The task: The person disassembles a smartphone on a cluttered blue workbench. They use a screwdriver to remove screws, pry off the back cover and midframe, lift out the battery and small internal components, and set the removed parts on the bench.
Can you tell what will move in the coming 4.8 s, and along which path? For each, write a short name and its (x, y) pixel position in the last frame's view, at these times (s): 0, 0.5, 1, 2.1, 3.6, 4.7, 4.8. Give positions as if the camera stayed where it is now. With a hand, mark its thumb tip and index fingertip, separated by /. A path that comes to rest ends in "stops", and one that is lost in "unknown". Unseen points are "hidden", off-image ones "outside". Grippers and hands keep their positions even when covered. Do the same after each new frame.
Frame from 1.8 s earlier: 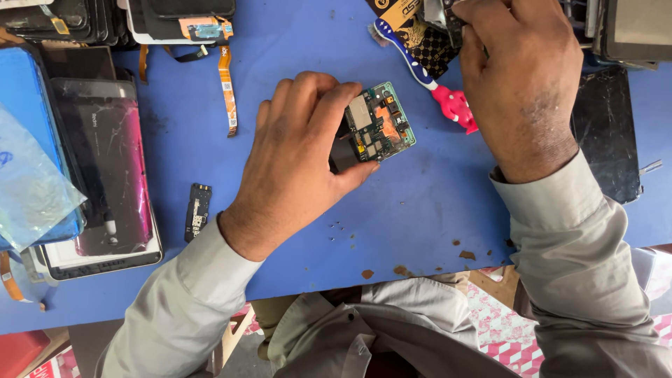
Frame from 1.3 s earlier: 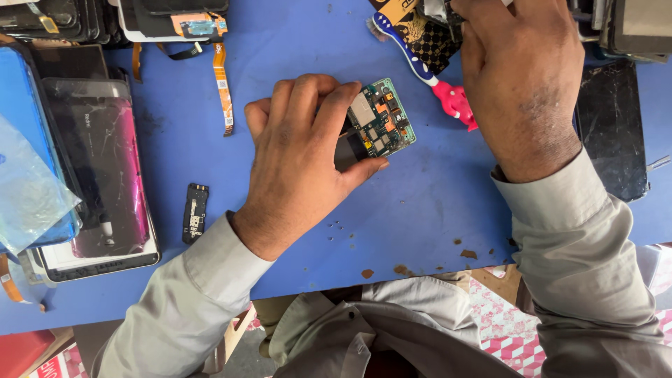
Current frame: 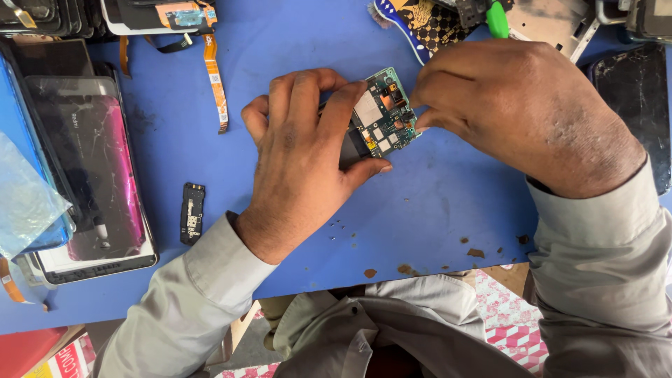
mint green smartphone chassis: (356, 131) (357, 128) (357, 127) (352, 126) (356, 122) (363, 119) (364, 116)
phone motherboard with silver shields: (376, 118) (377, 115) (378, 113) (375, 111) (377, 105) (385, 102) (387, 99)
left hand: (384, 177)/(362, 87) (387, 175)/(367, 86) (387, 174)/(365, 85) (384, 169)/(362, 79) (386, 159)/(364, 72) (396, 157)/(372, 73) (398, 153)/(374, 68)
right hand: (419, 132)/(426, 102) (418, 129)/(422, 104) (421, 124)/(421, 106) (402, 104)/(407, 84) (408, 94)/(412, 76) (414, 92)/(420, 76) (416, 88)/(422, 72)

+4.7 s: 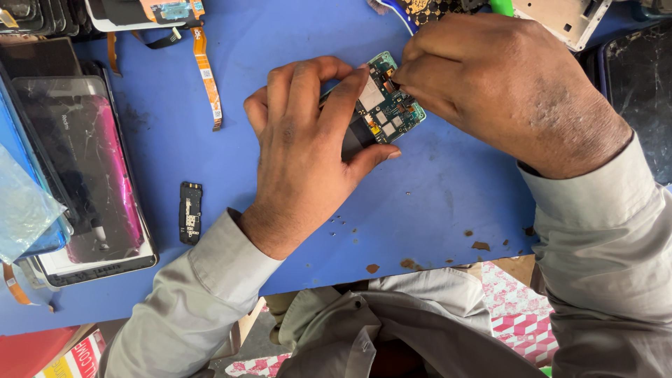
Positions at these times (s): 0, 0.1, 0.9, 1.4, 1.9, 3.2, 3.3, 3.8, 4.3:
mint green smartphone chassis: (357, 124) (358, 121) (368, 117) (370, 124) (370, 125) (367, 125) (358, 127) (317, 144) (306, 146)
phone motherboard with silver shields: (380, 105) (382, 102) (389, 100) (389, 104) (388, 102) (390, 97) (386, 96) (347, 107) (332, 113)
left hand: (393, 162)/(365, 75) (395, 157)/(367, 70) (400, 150)/(376, 72) (400, 158)/(375, 88) (393, 156)/(374, 87) (376, 114)/(373, 74) (359, 101)/(358, 71) (315, 113)/(306, 98) (302, 120)/(286, 104)
right hand: (410, 95)/(416, 78) (411, 91)/(418, 74) (414, 86)/(421, 75) (411, 92)/(421, 81) (407, 93)/(416, 80) (412, 95)/(414, 71) (410, 97)/(410, 70) (360, 152)/(340, 99) (344, 155)/(327, 104)

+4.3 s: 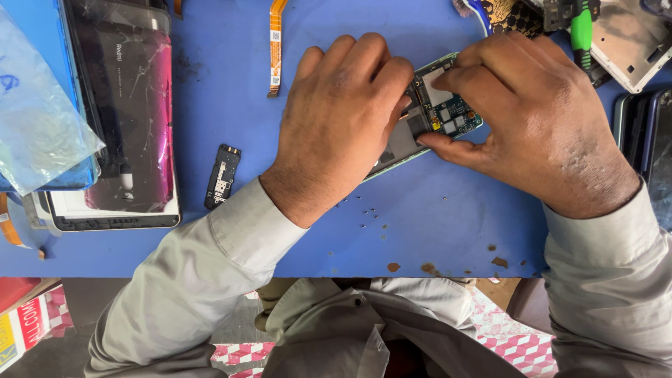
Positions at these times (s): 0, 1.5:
phone motherboard with silver shields: (443, 100) (429, 92)
left hand: (405, 101)/(401, 81) (395, 101)/(387, 83)
right hand: (437, 145)/(447, 88) (425, 119)/(437, 80)

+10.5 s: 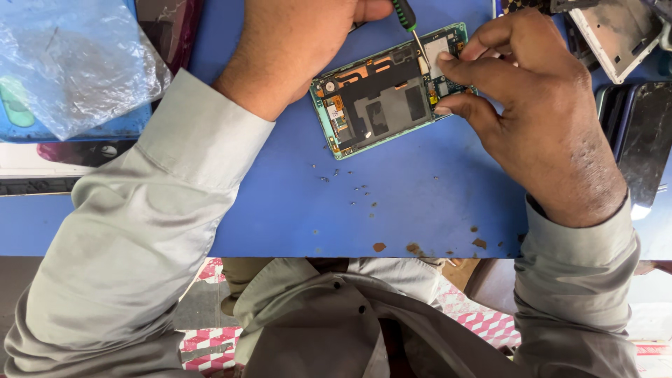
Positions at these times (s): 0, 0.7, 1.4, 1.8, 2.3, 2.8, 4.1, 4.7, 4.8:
mint green smartphone chassis: (391, 91) (397, 89) (446, 110) (446, 110) (480, 104) (487, 86) (481, 51) (482, 85) (497, 81)
phone motherboard with silver shields: (442, 68) (449, 66) (476, 85) (476, 85) (487, 88) (508, 53) outside (496, 32) (500, 32)
green and black screwdriver: hidden hidden (524, 35) (642, 12) outside outside (636, 6) (669, 15) outside
right hand: (442, 105)/(446, 62) (458, 89)/(462, 51) (521, 66)/(553, 51) (627, 32)/outside (666, 15)/outside outside (513, 45)/outside (534, 55)/outside (547, 46)/outside

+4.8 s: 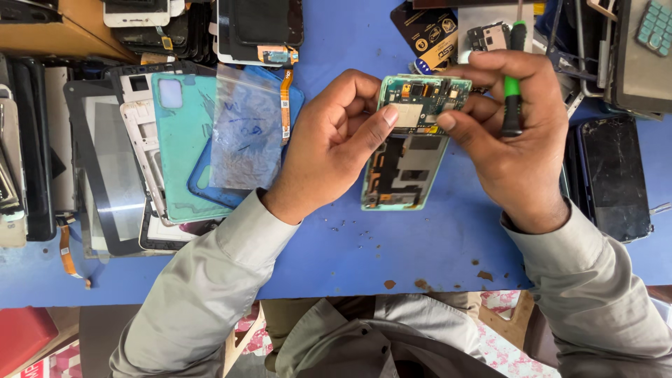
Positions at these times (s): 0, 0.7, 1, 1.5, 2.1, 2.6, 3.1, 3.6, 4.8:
phone motherboard with silver shields: (420, 111) (419, 111) (417, 113) (416, 116) (417, 114) (414, 112) (419, 115) (424, 117) (429, 126)
green and black screwdriver: (512, 84) (506, 89) (503, 90) (493, 95) (494, 95) (487, 91) (495, 90) (496, 89) (492, 95)
left hand: (395, 113)/(391, 109) (392, 117)/(400, 93) (388, 114)/(400, 99) (388, 114)/(401, 99) (391, 118)/(404, 98) (389, 119)/(398, 94) (396, 122)/(405, 90) (401, 122)/(407, 94) (410, 137)/(409, 98)
right hand: (446, 116)/(481, 60) (443, 111)/(474, 78) (441, 110)/(469, 76) (445, 115)/(463, 85) (447, 109)/(463, 86) (446, 108)/(457, 78) (452, 101)/(464, 89) (459, 101)/(469, 85) (441, 112)/(472, 89)

